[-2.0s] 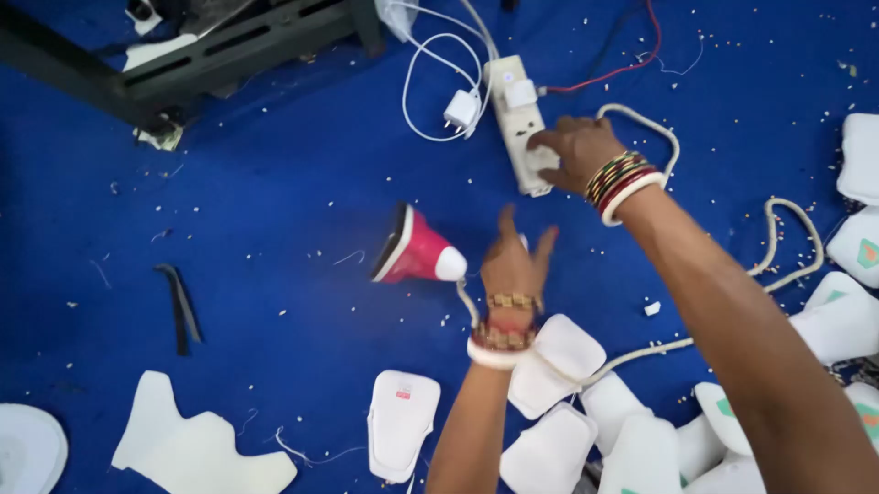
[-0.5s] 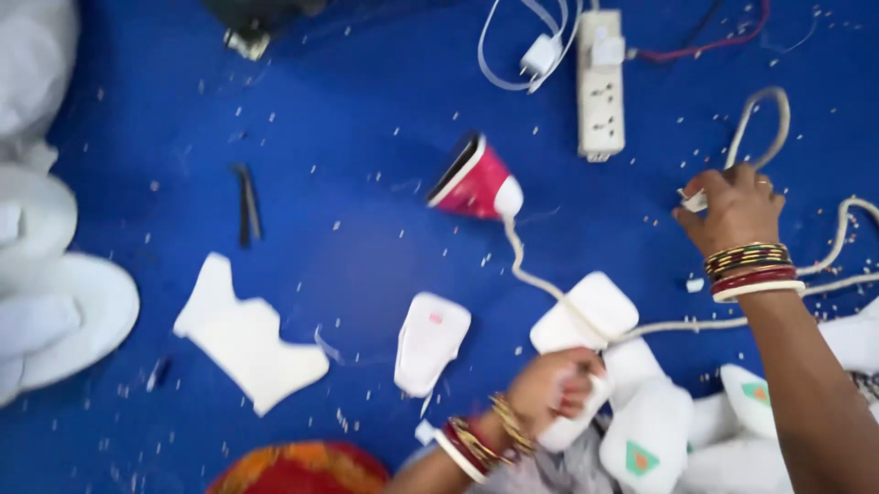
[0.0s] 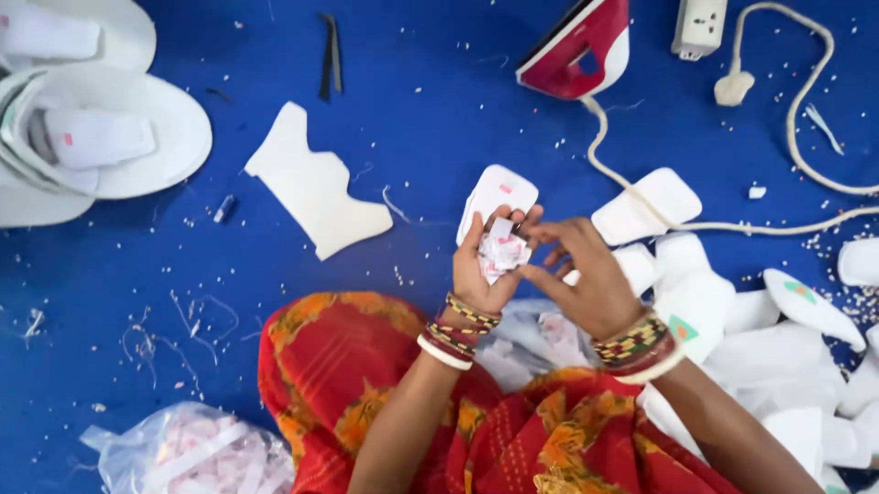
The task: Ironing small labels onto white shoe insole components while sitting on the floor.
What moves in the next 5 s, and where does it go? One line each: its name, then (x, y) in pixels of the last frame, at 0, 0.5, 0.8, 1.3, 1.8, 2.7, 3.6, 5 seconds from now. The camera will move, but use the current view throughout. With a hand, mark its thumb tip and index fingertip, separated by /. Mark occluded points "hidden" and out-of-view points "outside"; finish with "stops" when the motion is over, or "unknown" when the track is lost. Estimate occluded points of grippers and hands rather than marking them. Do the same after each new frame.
bunch of small white and red labels: (503, 251) (489, 273) (484, 275) (453, 278) outside (426, 263) (402, 242) (455, 268)
left hand: (474, 216)/(501, 217) (468, 236)/(496, 251) (460, 239)/(483, 251) (442, 250)/(456, 245) outside (411, 229)/(427, 244) (385, 209)/(397, 218) (451, 235)/(463, 253)
right hand: (524, 275)/(532, 235) (487, 309)/(484, 274) (483, 287)/(481, 265) (441, 301)/(439, 273) (462, 272)/(465, 256) (432, 284)/(434, 270) (477, 264)/(476, 253) (448, 294)/(449, 276)

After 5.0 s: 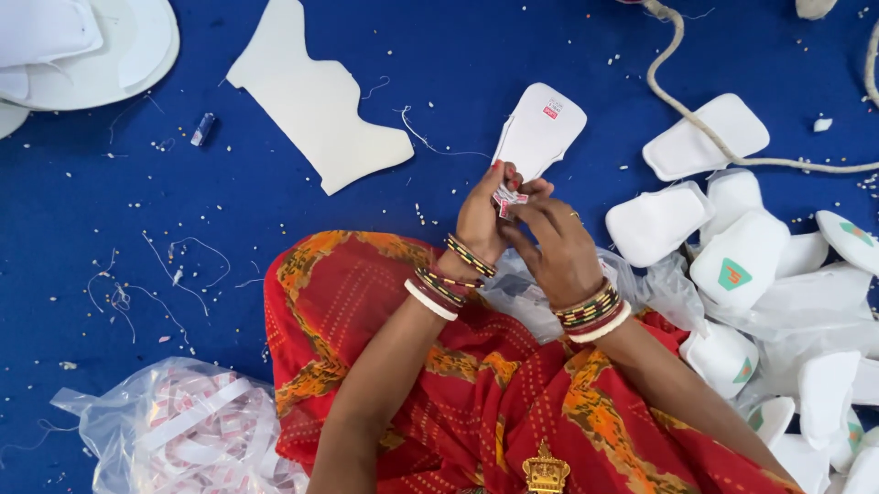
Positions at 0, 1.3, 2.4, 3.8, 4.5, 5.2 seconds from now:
bunch of small white and red labels: (510, 200) (463, 169) hidden hidden (508, 163) (502, 150)
left hand: (496, 161)/(511, 182) (452, 130)/(470, 145) (480, 125)/(489, 143) (481, 129)/(492, 149) (558, 142)/(546, 121) (554, 129)/(528, 125)
right hand: (509, 231)/(514, 210) outside (657, 4)/outside (632, 81)/(648, 36) (635, 94)/(633, 56) (623, 94)/(632, 57)

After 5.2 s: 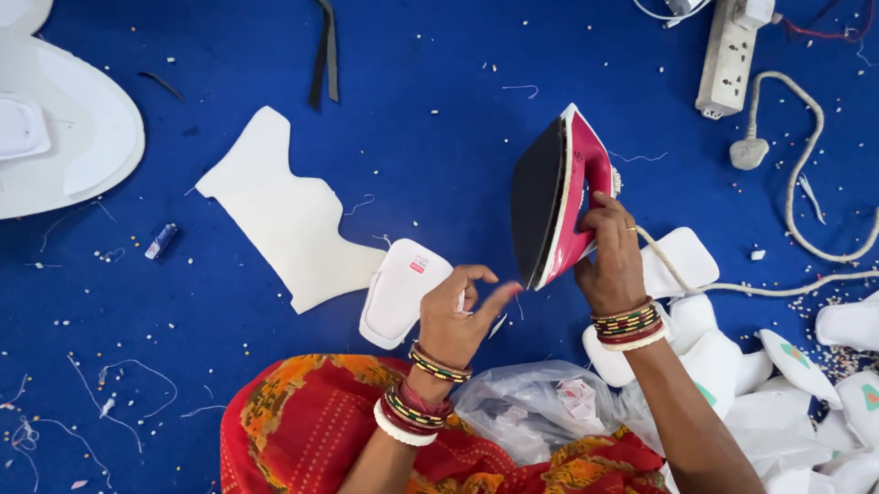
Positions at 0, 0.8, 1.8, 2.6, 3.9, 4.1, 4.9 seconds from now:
pink and white iron: (562, 199) (560, 197) (561, 193) (588, 190) (594, 264) (603, 263) (614, 123)
left hand: (514, 289)/(489, 277) (517, 291)/(496, 274) (421, 263)/(440, 299) (415, 260)/(439, 298) (416, 250)/(437, 285) (415, 249)/(434, 287) (410, 258)/(430, 299)
right hand: (573, 244)/(583, 222) (573, 243)/(584, 219) (571, 241)/(588, 212) (583, 226)/(621, 189) (673, 233)/(633, 247) (684, 234)/(637, 241) (611, 134)/(635, 106)

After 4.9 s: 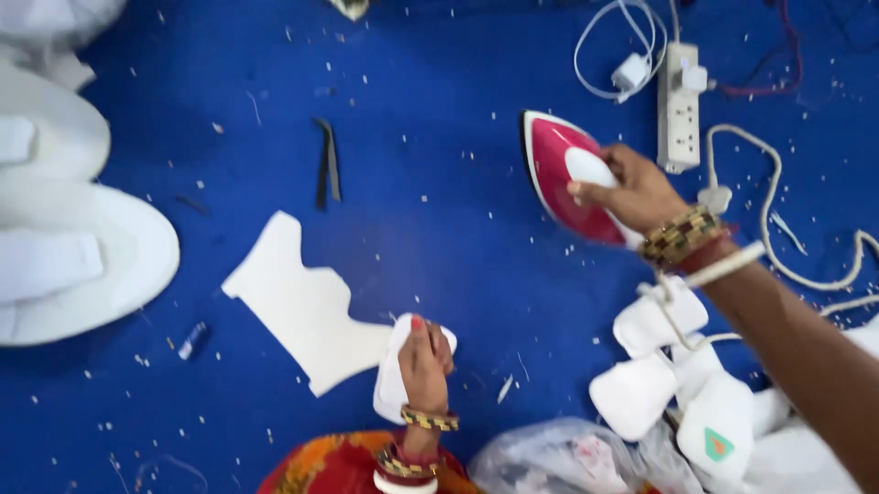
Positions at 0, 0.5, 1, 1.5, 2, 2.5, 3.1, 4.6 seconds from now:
pink and white iron: (577, 178) outside outside stops
off-white power cord with plug: (714, 199) (714, 199) (714, 199) (706, 203) (736, 233) (634, 147) (623, 118) (548, 72)
left hand: (409, 321)/(433, 357) (398, 327)/(418, 353) (376, 332)/(397, 355) (414, 316)/(432, 343) (415, 328)/(431, 360) (402, 324)/(420, 354) (405, 326)/(421, 356) (404, 366)/(427, 375)
right hand: (572, 190)/(592, 163) outside (573, 77)/(595, 23) (708, 278)/(728, 268) (843, 48)/(871, 22) outside (624, 129)/(642, 128) outside/(551, 478)

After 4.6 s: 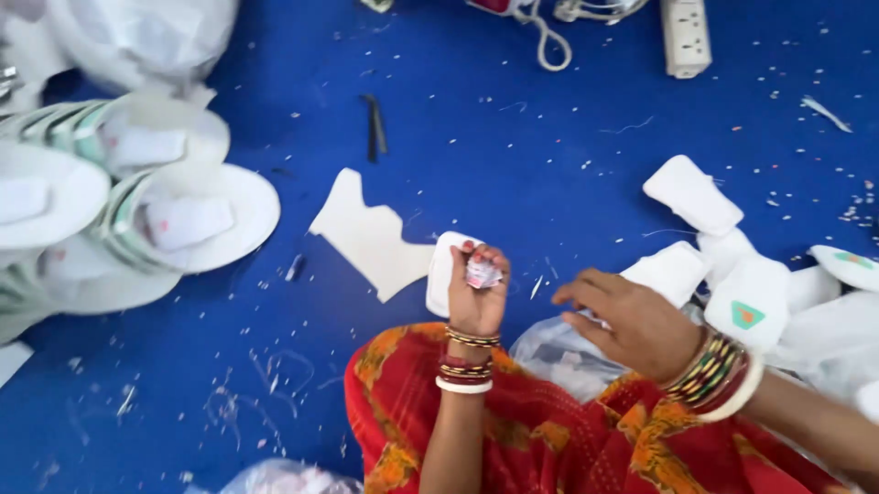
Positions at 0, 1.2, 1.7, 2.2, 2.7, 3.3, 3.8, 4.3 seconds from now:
bunch of small white and red labels: (482, 273) (575, 327) (581, 331) (587, 329) (595, 328) hidden hidden hidden
white padded shoe piece with red label: (449, 273) (449, 273) (449, 273) (449, 273) (449, 273) (460, 285) (498, 306) (581, 410)
left hand: (450, 249)/(466, 252) (553, 312)/(565, 309) (555, 314)/(582, 312) (571, 315)/(582, 306) (577, 317)/(590, 301) (476, 287)/(438, 272) (500, 295)/(481, 289) (562, 355)/(569, 366)
right hand: (565, 319)/(560, 302) (588, 365)/(583, 332) (593, 347)/(588, 322) (602, 345)/(599, 315) (600, 341)/(605, 320) (615, 344)/(616, 333) (570, 348)/(570, 334) (592, 380)/(603, 364)

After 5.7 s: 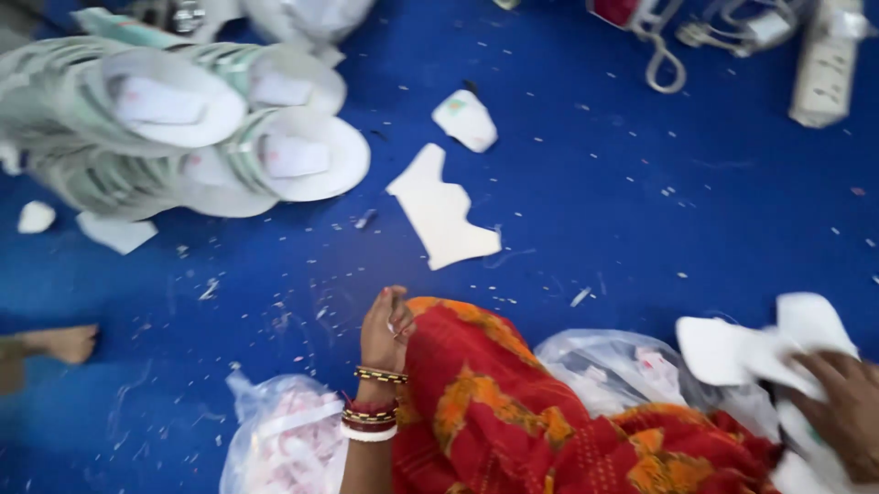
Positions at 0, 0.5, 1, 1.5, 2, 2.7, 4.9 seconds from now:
pink and white iron: hidden hidden hidden outside (370, 468) (652, 229) (720, 177)
left hand: (387, 291)/(405, 293) (138, 388)/(151, 375) outside (4, 441)/outside outside (576, 248)/(586, 237) (598, 271)/(608, 263)

